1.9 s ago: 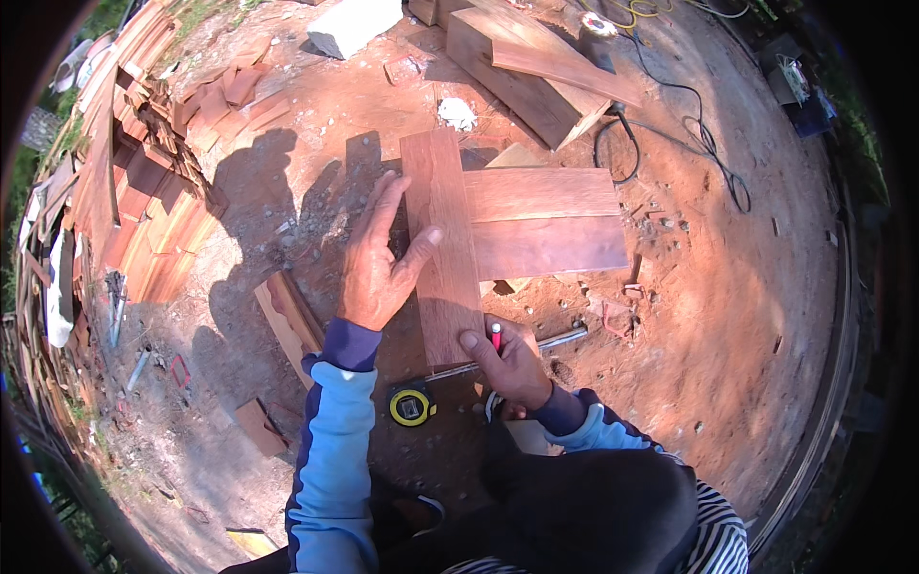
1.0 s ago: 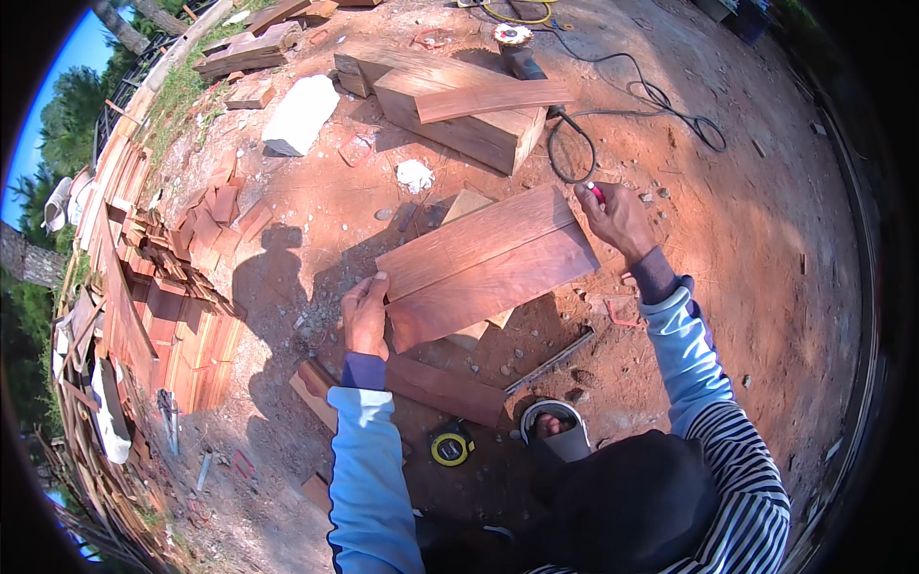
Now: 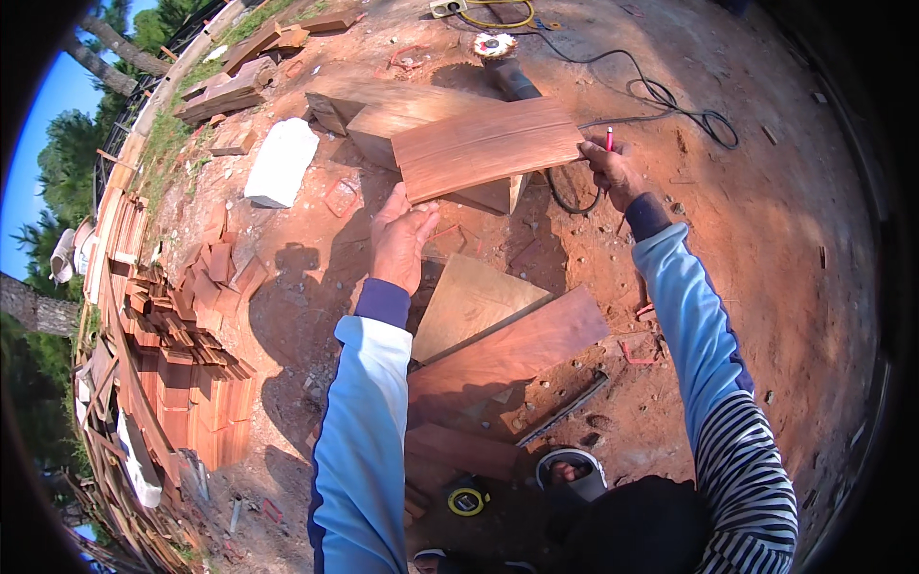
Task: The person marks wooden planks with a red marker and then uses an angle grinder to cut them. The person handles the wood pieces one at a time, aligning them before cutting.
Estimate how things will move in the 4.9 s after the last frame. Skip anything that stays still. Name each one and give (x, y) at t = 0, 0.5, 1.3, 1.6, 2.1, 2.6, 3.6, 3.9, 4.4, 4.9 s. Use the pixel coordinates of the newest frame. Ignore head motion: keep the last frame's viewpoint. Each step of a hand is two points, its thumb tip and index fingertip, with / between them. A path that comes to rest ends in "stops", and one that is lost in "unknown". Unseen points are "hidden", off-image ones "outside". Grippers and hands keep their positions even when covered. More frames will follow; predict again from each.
dark purplish wooden plank: (503, 356) (503, 356) (484, 359) (482, 345) (495, 347) stops
two-tone plank with wavy grain: (414, 502) (414, 502) (414, 502) (414, 502) (414, 502) (350, 483) (451, 333) (460, 304) (455, 300) (470, 300)
red marker: (609, 141) (628, 180) (627, 299) (627, 291) (587, 356) (552, 405) (614, 247) (614, 215) (597, 206) (587, 207)
left hand: (423, 206)/(407, 185) (323, 308)/(317, 292) (405, 418)/(418, 415) (405, 407)/(419, 407) (348, 460)/(344, 471) (375, 474)/(352, 483) (371, 386)/(343, 342) (347, 358)/(342, 332) (345, 337)/(340, 315) (362, 339)/(361, 321)
right hand: (583, 140)/(579, 142) (614, 169)/(606, 180) (602, 287)/(594, 294) (600, 281)/(593, 292) (639, 301)/(617, 309) (531, 405)/(529, 404) (576, 244)/(569, 260) (584, 219)/(572, 208) (570, 227)/(566, 227) (562, 225)/(564, 228)

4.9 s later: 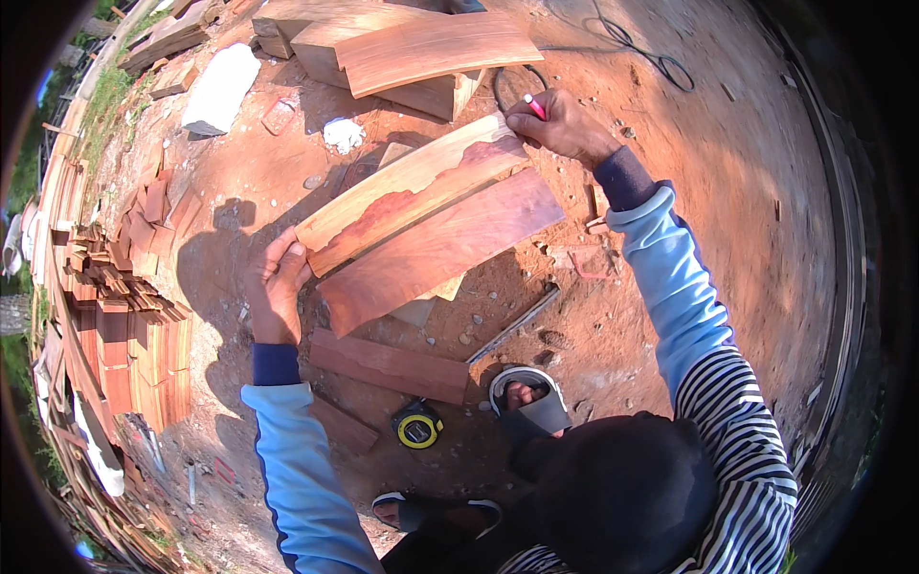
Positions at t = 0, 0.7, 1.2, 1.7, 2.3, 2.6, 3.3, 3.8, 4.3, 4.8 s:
red marker: (536, 108) (560, 144) (564, 147) (567, 170) (565, 171) (570, 169) (572, 166) (576, 168) (571, 178) (566, 180)
left hand: (295, 246)/(294, 230) (313, 262)/(319, 266) (312, 262)/(317, 266) (315, 271)/(305, 254) (317, 271)/(303, 253) (318, 271)/(306, 251) (315, 270)/(304, 252) stops
right hand: (509, 123)/(511, 129) (525, 146)/(513, 139) (530, 151)/(518, 147) (540, 165)/(525, 153) (535, 165)/(522, 154) (539, 163)/(524, 155) (540, 155)/(527, 150) (544, 159)/(527, 158) (545, 166)/(525, 158) (544, 171)/(524, 162)

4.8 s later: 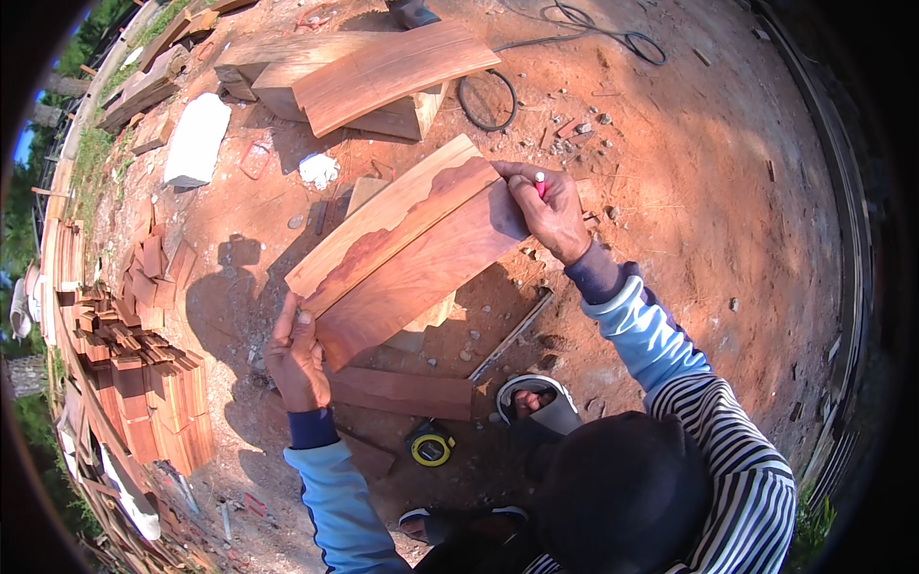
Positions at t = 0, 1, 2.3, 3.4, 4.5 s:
reddish-brown wooden plank: (395, 392) (395, 392) (353, 307) (361, 297) (363, 296)
two-tone plank with wavy grain: (392, 222) (374, 241) stops
red marker: (540, 185) (603, 188) (452, 376) (451, 358) (522, 314)
left hand: (307, 315)/(294, 296) (340, 384)/(337, 379) (366, 328)/(310, 285) unknown
right hand: (516, 180)/(496, 173) (571, 178)/(555, 178) (422, 389)/(422, 373) (416, 369)/(413, 360) (510, 266)/(466, 283)

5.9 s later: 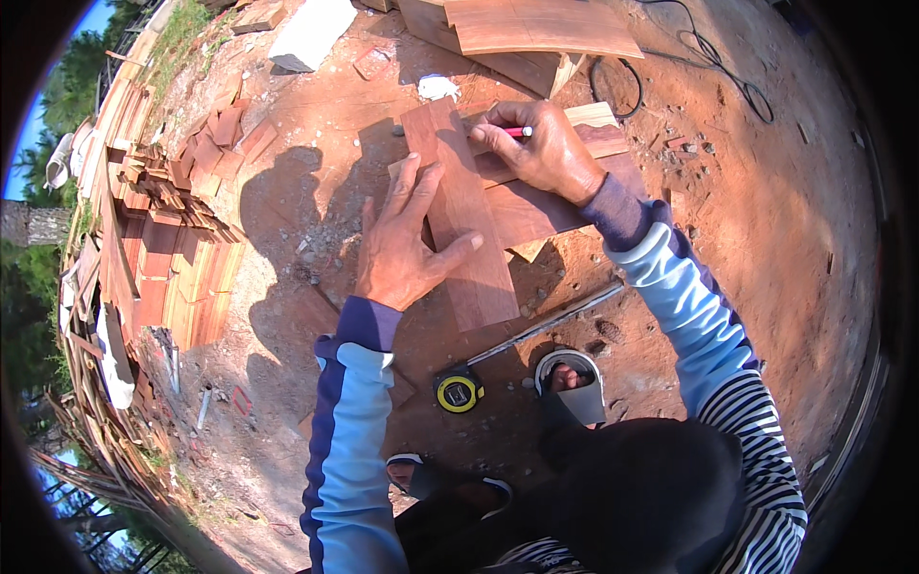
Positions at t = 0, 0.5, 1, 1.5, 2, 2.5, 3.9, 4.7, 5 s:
reddish-brown wooden plank: hidden (460, 211) (461, 212) (459, 211) (462, 209) (451, 207) (350, 279) stops
brown wooden plank: (322, 317) (322, 317) (322, 317) (322, 317) (322, 317) (322, 317) (322, 317) (322, 317) (326, 337)
red marker: (513, 132) (513, 132) (523, 166) (514, 132) (517, 139) (587, 307) (648, 170) (581, 254) (551, 287)
right hand: (479, 133)/(484, 137) (477, 134)/(484, 134) (493, 171)/(500, 172) (492, 137)/(494, 134) (493, 147)/(495, 145) (592, 267)/(578, 298) (633, 160)/(620, 157) (649, 226)/(637, 233) (544, 289)/(539, 297)

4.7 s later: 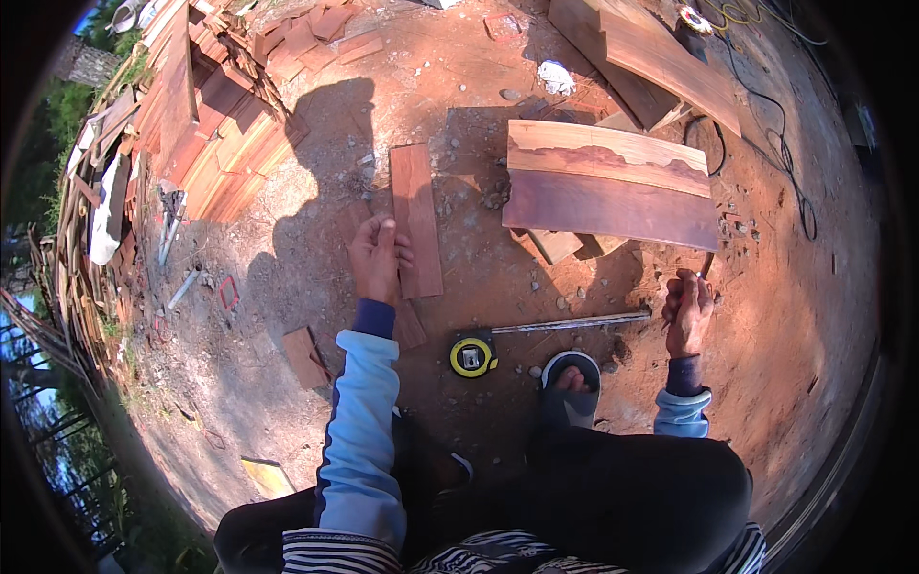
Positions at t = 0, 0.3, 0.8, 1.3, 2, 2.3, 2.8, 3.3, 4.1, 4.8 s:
reddish-brown wooden plank: (416, 218) (416, 218) (416, 218) (416, 218) (416, 218) (416, 218) (416, 218) (416, 218) (414, 215) (620, 140)
two-tone plank with wavy grain: (610, 154) (610, 154) (610, 154) (610, 154) (630, 121) (682, 65) (672, 69) stops
brown wooden plank: (359, 237) (370, 251) (368, 265) (375, 248) stops
red marker: (633, 270) (596, 289) (562, 300) (710, 278) (726, 159) (738, 168) (754, 180) (726, 232) (737, 222) (739, 164)
left hand: (388, 219)/(393, 221) (384, 261)/(353, 263) (389, 278)/(351, 277) (436, 217)/(419, 212) (525, 115)/(519, 118) (495, 104)/(491, 107) (473, 192)/(477, 191) (482, 207)/(479, 194) (435, 265)/(398, 255) (528, 169)/(553, 101)
right hand: (692, 273)/(679, 274) (590, 288)/(580, 294) (559, 302)/(555, 303) (725, 255)/(705, 251) (719, 151)/(707, 158) (753, 109)/(743, 112) (746, 160)/(736, 171) (719, 220)/(707, 228) (720, 216)/(713, 223) (720, 150)/(709, 168)

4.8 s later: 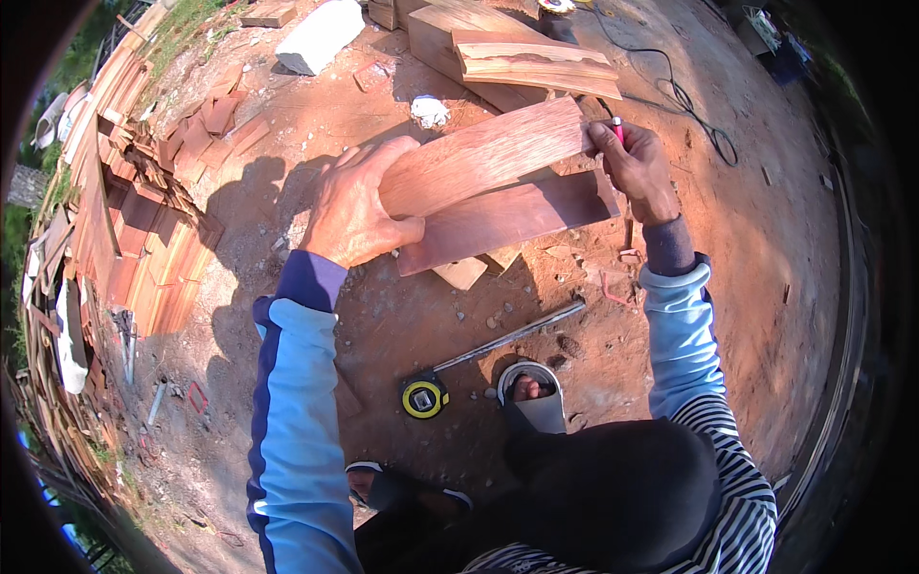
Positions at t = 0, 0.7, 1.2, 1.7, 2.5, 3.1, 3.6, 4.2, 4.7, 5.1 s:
brown wooden plank: (294, 330) (294, 330) (294, 330) (294, 330) (294, 330) (294, 330) (294, 330) (294, 330) (303, 347) (300, 344)
red marker: (617, 131) (617, 148) (619, 156) (627, 201) (623, 201) (622, 187) (624, 188) (651, 194) (629, 256) (553, 310)
left hand: (405, 217)/(410, 145) (390, 206)/(390, 210) (396, 207)/(395, 205) (395, 209)/(390, 196) (393, 209)/(388, 198) (390, 209)/(383, 195) (394, 211)/(387, 197) (344, 270)/(348, 263) (320, 345)/(293, 358) (321, 338)/(296, 350)
right hand: (593, 125)/(590, 146) (592, 152)/(588, 147) (595, 156)/(589, 154) (611, 188)/(599, 185) (605, 189)/(595, 187) (610, 173)/(594, 165) (608, 174)/(595, 164) (631, 178)/(617, 174) (615, 239)/(603, 247) (534, 300)/(529, 311)

